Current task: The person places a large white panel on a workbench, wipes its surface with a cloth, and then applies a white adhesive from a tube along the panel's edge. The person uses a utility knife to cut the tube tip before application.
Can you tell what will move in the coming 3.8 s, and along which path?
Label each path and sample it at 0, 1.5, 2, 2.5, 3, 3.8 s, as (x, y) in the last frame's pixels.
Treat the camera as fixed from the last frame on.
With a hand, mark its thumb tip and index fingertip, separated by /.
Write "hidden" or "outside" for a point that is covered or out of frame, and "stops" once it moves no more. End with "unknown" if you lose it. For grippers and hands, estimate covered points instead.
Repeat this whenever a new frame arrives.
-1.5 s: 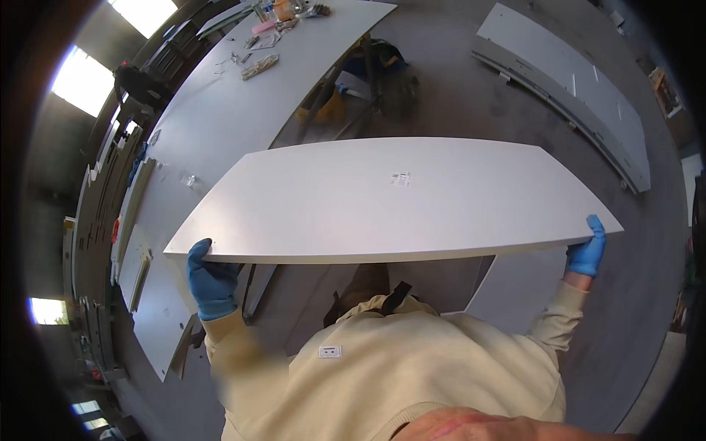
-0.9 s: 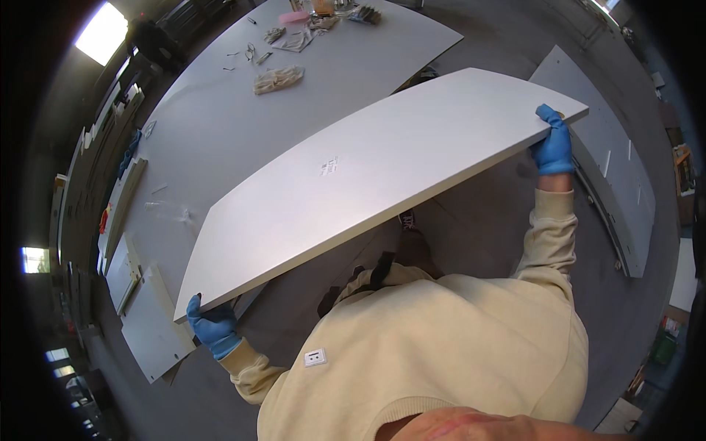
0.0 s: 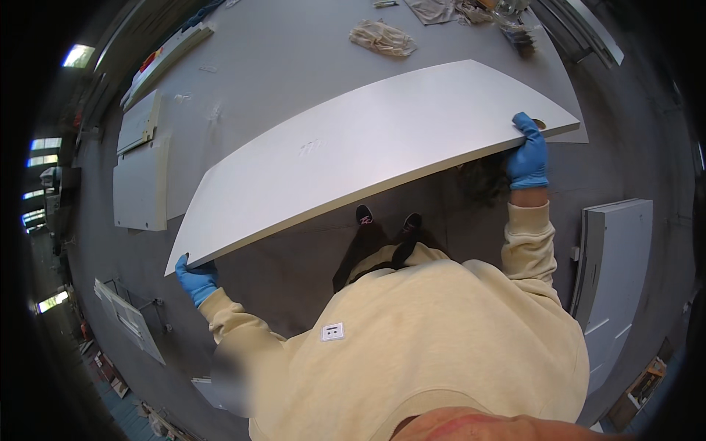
large white panel: (347, 154) (292, 182) (303, 170) (337, 170) (384, 142) (390, 130)
left hand: (182, 255)/(187, 245) (273, 228)/(286, 231) (282, 222)/(300, 227) (330, 208)/(350, 216) (409, 125)/(408, 130) (270, 146)/(248, 145)
right hand: (518, 115)/(517, 114) (525, 164)/(525, 172) (439, 164)/(428, 183) (488, 169)/(484, 190) (547, 154)/(544, 173) (425, 99)/(436, 80)

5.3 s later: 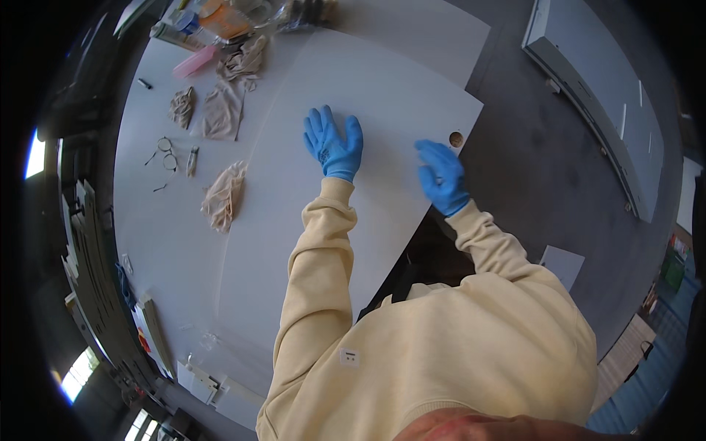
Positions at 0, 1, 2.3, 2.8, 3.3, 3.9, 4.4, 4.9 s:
clear plastic bag of dark parts: (307, 12) outside (206, 67) stops
left hand: (352, 121)/(323, 107) (336, 5)/outside (198, 72)/(186, 68) (373, 84)/(353, 56) (367, 82)/(353, 56) (373, 92)/(354, 61) (377, 84)/(357, 58) (379, 77)/(357, 59)
right hand: (424, 166)/(422, 153) (414, 94)/(421, 79) (413, 94)/(420, 79) (453, 78)/(456, 70) unknown

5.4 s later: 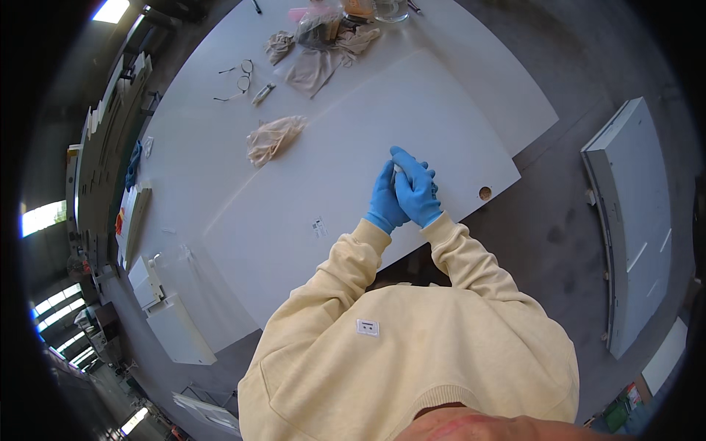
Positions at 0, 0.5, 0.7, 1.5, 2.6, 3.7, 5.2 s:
small round hole cap: hidden hidden hidden (485, 190) (486, 194) (471, 199) (471, 199)
small round hole cap: hidden hidden hidden hidden hidden (335, 274) (304, 301)
left hand: (393, 162)/(420, 160) (368, 162)/(363, 149) (369, 168)/(366, 150) (370, 166)/(367, 148) (373, 171)/(369, 152) (327, 283)/(328, 270) (299, 305)/(303, 302)
right hand: (399, 174)/(394, 156) (484, 181)/(483, 170) (479, 194)/(482, 178) (484, 188)/(483, 201) (483, 189)/(483, 192) (336, 273)/(338, 268) (291, 307)/(269, 283)

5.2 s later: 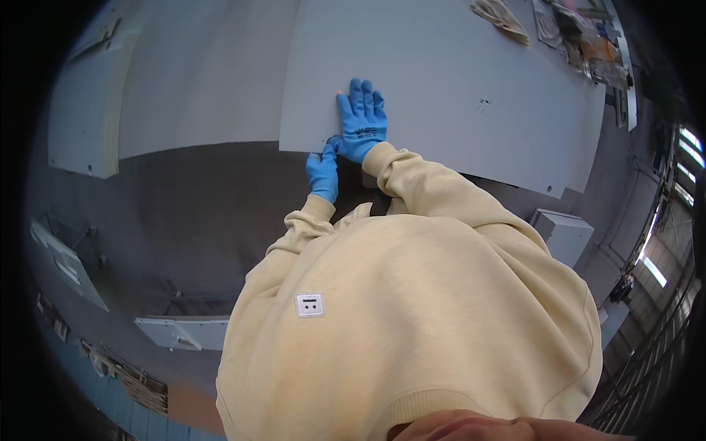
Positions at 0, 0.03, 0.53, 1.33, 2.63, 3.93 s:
beige wiping cloth: (500, 20) (500, 20) (500, 20) (500, 32) outside outside
small round hole cap: (332, 142) (331, 142) (316, 149) (311, 153) (333, 141) (333, 141)
left hand: (326, 144)/(328, 143) (325, 143)/(329, 144) (308, 149)/(307, 151) (299, 154)/(300, 155) (293, 128)/(272, 118) unknown
right hand: (329, 139)/(336, 92) (330, 138)/(338, 91) (441, 36)/(444, 26) (509, 22)/(509, 23) outside outside

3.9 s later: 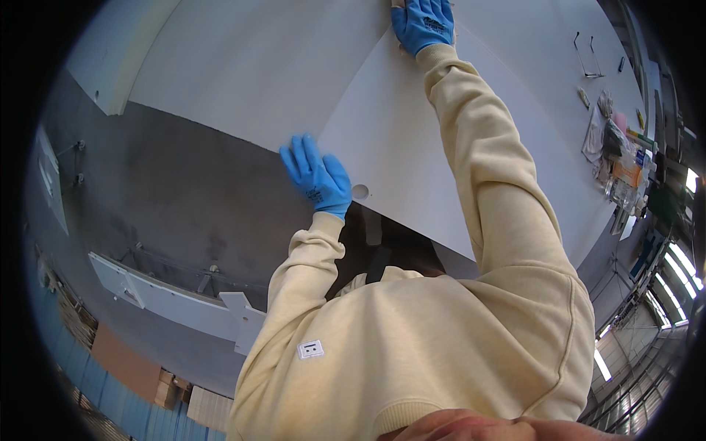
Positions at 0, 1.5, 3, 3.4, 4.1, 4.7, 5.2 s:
beige wiping cloth: (410, 13) (337, 170) (439, 188) (334, 142) (424, 188) (543, 278) (501, 239)
right hand: (397, 13)/outside (348, 200)/(324, 188) (407, 212)/(423, 183) (312, 170)/(298, 148) (381, 201)/(412, 177) (533, 274)/(544, 274) (489, 246)/(506, 236)

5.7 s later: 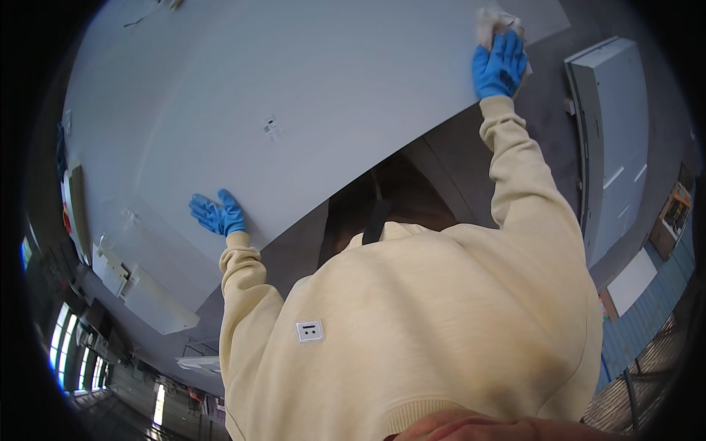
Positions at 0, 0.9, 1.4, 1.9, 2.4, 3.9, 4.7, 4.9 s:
beige wiping cloth: (500, 35) (207, 103) outside (251, 33) outside (501, 34) outside outside
left hand: (221, 193)/(193, 200) (234, 188)/(202, 194) (234, 196)/(203, 202) (265, 104)/(224, 106) (302, 50)/(255, 53) (293, 48)/(249, 54) unknown
right hand: (465, 46)/(483, 28) (207, 122)/(194, 108) (269, 9)/outside (252, 49)/(235, 36) outside (484, 59)/(500, 37) outside outside

